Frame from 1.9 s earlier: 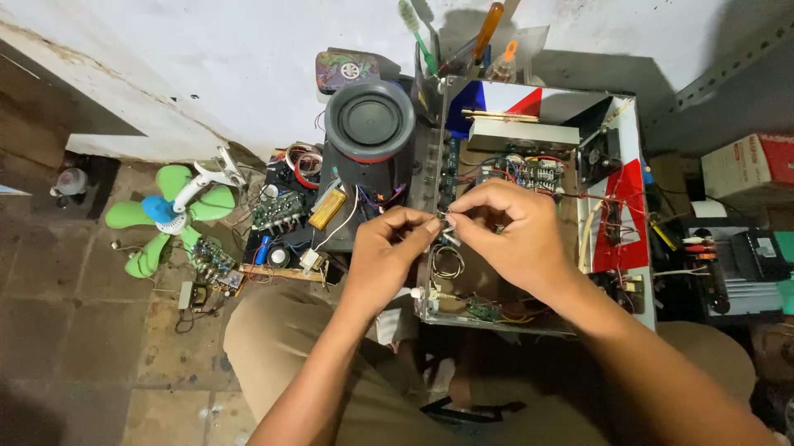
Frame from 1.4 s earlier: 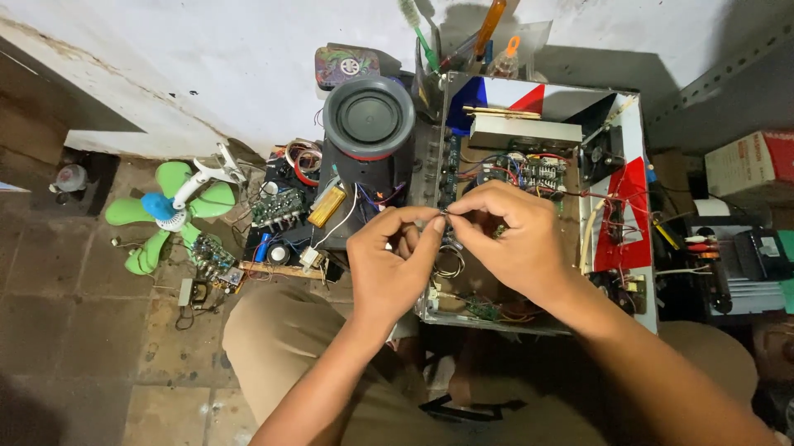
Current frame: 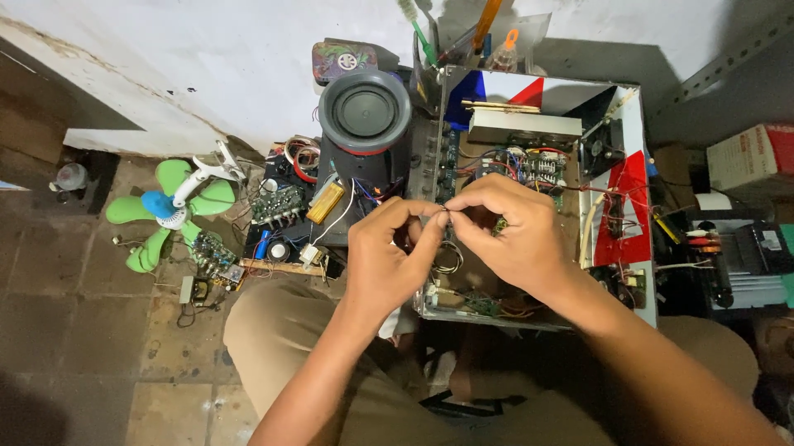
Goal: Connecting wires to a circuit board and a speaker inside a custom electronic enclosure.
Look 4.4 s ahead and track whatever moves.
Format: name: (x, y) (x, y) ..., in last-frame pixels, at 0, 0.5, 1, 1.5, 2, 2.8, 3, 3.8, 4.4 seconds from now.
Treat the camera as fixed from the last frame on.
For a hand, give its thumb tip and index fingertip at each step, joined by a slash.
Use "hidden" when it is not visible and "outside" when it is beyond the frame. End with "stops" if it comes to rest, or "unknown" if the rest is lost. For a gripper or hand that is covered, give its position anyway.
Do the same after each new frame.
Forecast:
left hand: (440, 216)/(440, 218) (433, 214)/(439, 217) (436, 219)/(439, 213) (437, 216)/(441, 215) (442, 223)/(456, 215) (452, 223)/(461, 207) (441, 221)/(449, 198) (442, 211)/(445, 213) (434, 215)/(440, 215)
right hand: (455, 205)/(446, 205) (460, 203)/(457, 201) (459, 203)/(453, 202) (455, 206)/(449, 211) (460, 200)/(452, 209) (465, 198)/(466, 200) (467, 196)/(467, 196) (463, 199)/(457, 195) (456, 200)/(452, 198)

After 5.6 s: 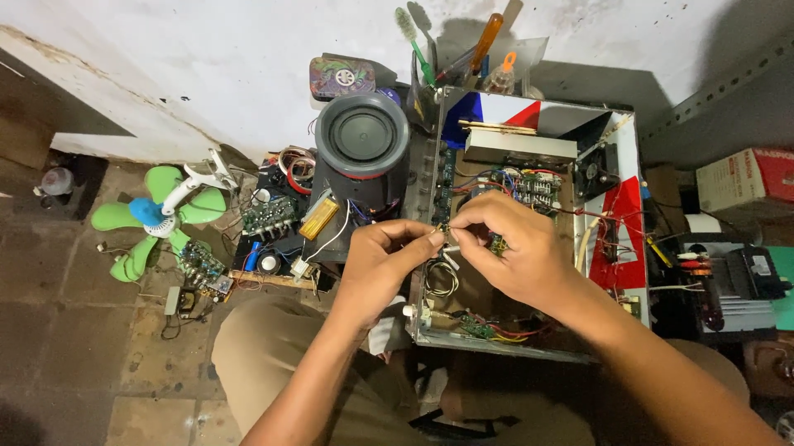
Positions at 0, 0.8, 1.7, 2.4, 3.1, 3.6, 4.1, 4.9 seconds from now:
left hand: (437, 239)/(443, 237) (435, 239)/(442, 237) (440, 241)/(443, 238) (432, 247)/(436, 250) (418, 253)/(423, 253) (419, 246)/(426, 253) (415, 257)/(419, 259) (406, 263)/(410, 273)
right hand: (458, 221)/(452, 221) (458, 228)/(451, 231) (458, 230)/(450, 231) (460, 236)/(454, 225) (586, 239)/(569, 220) (656, 262)/(642, 245) (711, 292)/(706, 271) (716, 311)/(711, 297)

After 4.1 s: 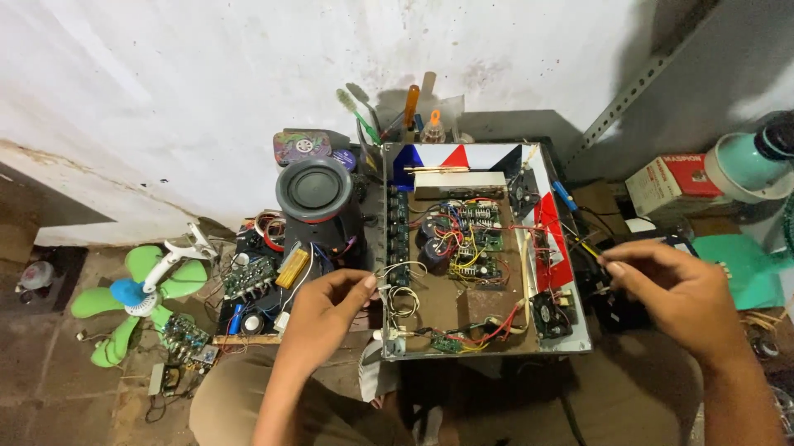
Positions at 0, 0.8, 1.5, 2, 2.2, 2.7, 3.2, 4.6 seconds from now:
left hand: (369, 283)/(376, 286) (362, 290)/(369, 299) (364, 303)/(367, 310) (351, 304)/(362, 308) (351, 309)/(363, 312) (368, 313)/(374, 303) (368, 301)/(370, 290) (246, 266)/(260, 269)
right hand: (618, 276)/(611, 259) (635, 292)/(630, 282) (600, 287)/(598, 273) (444, 287)/(439, 281) (444, 289)/(439, 279) (502, 298)/(496, 286) (565, 285)/(557, 267) (603, 241)/(599, 237)

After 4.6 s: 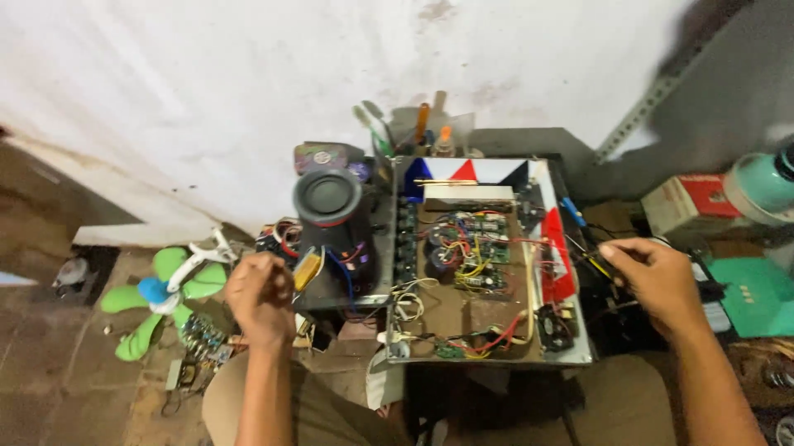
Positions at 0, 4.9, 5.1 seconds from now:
right hand: (609, 255)/(606, 252) outside outside

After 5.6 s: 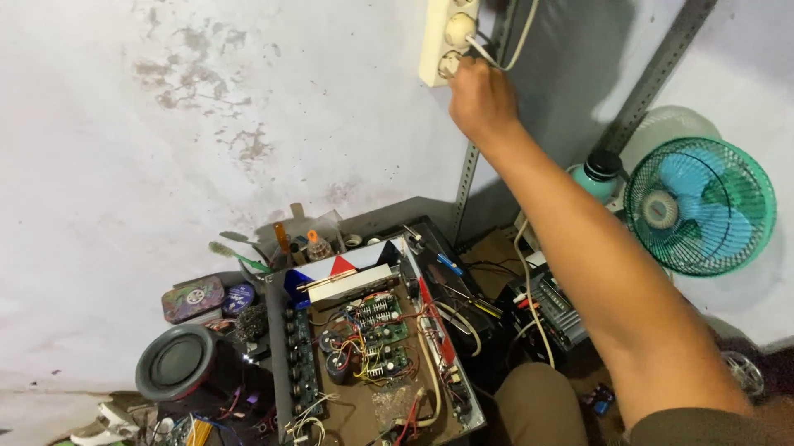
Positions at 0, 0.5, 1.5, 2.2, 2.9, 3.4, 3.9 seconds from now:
cream power cord with plug: (517, 242) (511, 244) (495, 248) stops
right hand: (458, 77)/(465, 81) (452, 94)/(452, 88) (494, 445)/(484, 424) outside/(480, 431) stops

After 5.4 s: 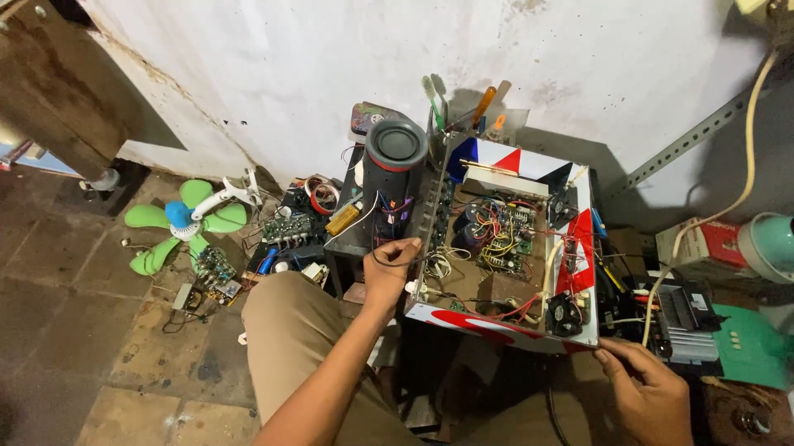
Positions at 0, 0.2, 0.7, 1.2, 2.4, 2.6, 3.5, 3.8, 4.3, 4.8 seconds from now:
thin black wire: (388, 261) (389, 263) (390, 264) (392, 266) (403, 266) stops
left hand: (416, 244)/(421, 247) (415, 245)/(419, 245) (417, 245)/(421, 248) (423, 246)/(423, 248) (401, 272)/(411, 261) (399, 263)/(407, 266) stops
right hand: (603, 361)/(601, 345) (605, 362)/(602, 346) (647, 336)/(645, 315) (479, 263)/(477, 252) (470, 253)/(469, 251) (471, 254)/(468, 251) (477, 256)/(475, 251) (470, 252)/(462, 251) (460, 249)/(455, 251) (457, 248)/(452, 250)

